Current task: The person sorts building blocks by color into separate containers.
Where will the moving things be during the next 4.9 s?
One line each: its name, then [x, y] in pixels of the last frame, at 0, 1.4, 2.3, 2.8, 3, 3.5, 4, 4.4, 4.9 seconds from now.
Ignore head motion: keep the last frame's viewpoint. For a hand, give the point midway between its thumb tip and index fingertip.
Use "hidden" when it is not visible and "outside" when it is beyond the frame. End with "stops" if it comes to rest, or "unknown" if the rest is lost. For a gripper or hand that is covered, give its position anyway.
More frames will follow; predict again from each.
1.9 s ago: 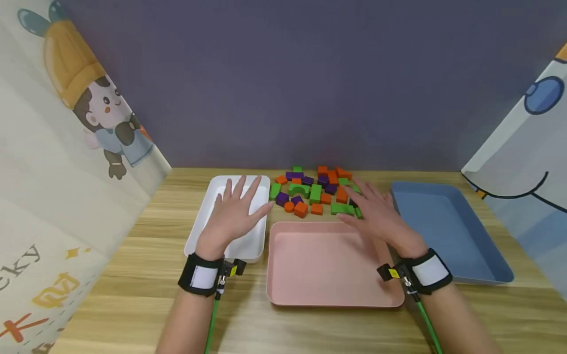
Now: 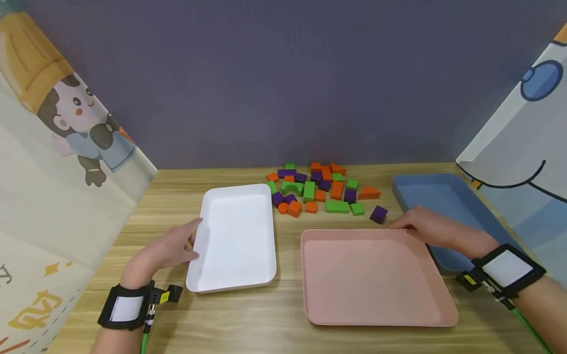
white tray: [234, 236] [238, 245] [236, 256] stops
purple cube block: [379, 214] [379, 210] [275, 253] [258, 295] stops
left hand: [200, 240] [209, 218] [211, 226] [210, 232] stops

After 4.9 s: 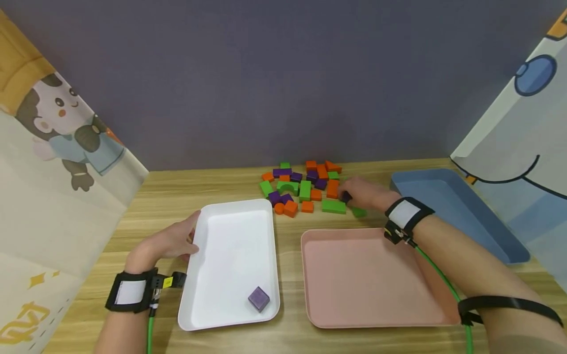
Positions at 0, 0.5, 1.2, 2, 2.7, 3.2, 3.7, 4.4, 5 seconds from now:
purple cube block: [346, 197] [328, 191] [256, 252] [259, 267] [262, 287] stops
right hand: [347, 204] [327, 198] [258, 257] [263, 286] [258, 236] [297, 178] [312, 182] [311, 182] [265, 196]

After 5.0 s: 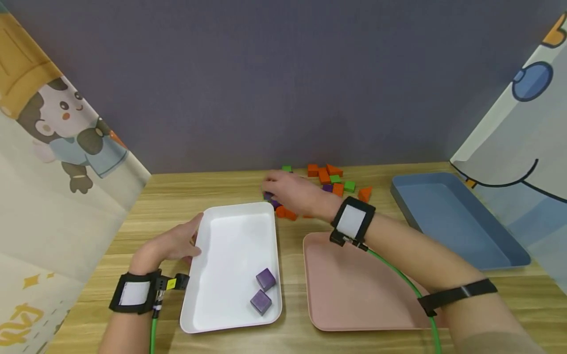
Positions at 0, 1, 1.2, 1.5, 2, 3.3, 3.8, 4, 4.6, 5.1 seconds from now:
white tray: [234, 266] [235, 271] [234, 273] [237, 277] stops
purple cube block: hidden [235, 314] [238, 321] [245, 331] [246, 324] stops
flat purple square block: [328, 188] [328, 188] [328, 188] [328, 188] [328, 188] [327, 193] [327, 190] [321, 187] [270, 237] [262, 267]
right hand: [268, 199] [231, 317] [234, 325] [240, 337] [253, 265] [326, 197] [327, 195] [319, 194] [270, 241] [260, 271]

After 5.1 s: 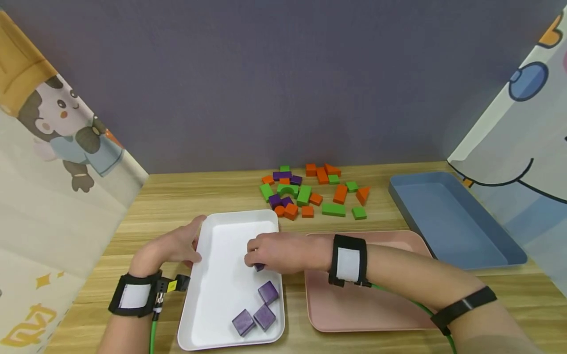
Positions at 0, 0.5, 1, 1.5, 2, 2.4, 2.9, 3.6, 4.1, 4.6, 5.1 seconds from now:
purple cube block: [275, 200] [275, 200] [275, 200] [275, 200] [275, 200] [275, 200] [276, 202] [279, 201] [262, 212] [229, 266] [227, 292]
right hand: [258, 270] [262, 275] [264, 278] [263, 276] [257, 235] [260, 199] [273, 207] [277, 206] [261, 218] [226, 268] [225, 296]

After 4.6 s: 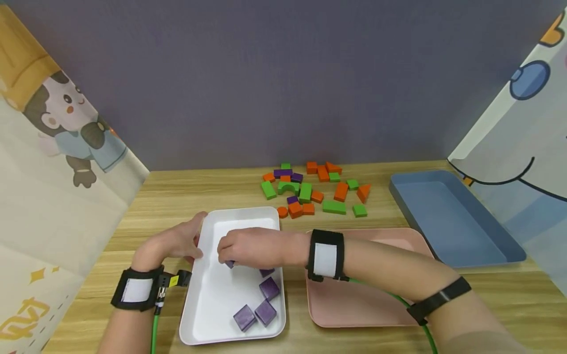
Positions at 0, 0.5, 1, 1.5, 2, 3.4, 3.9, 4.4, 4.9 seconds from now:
white tray: [236, 274] [236, 274] [235, 274] [235, 274] [235, 275] [234, 275] [235, 274] [244, 265] [242, 265]
purple cube block: [230, 263] [229, 288] [235, 293] [235, 290] [239, 283] stops
flat purple square block: [297, 178] [297, 178] [297, 178] [297, 178] [297, 178] [297, 177] [295, 173] [293, 169] [291, 165]
left hand: [208, 242] [207, 241] [207, 240] [207, 239] [206, 239] [205, 236] [207, 236] [214, 230] [212, 231]
right hand: [227, 263] [226, 291] [231, 297] [235, 293] [250, 240] [296, 178] [300, 184] [304, 177] [290, 170]

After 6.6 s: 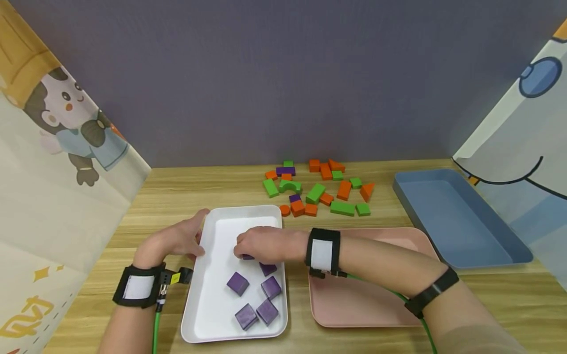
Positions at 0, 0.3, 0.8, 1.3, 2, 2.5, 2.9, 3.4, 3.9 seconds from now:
small purple block: [295, 198] [295, 198] [295, 198] hidden hidden hidden hidden [286, 196] [262, 225]
right hand: [247, 259] [249, 261] [250, 258] [251, 213] [283, 195] [294, 200] [295, 199] [290, 200] [263, 229]

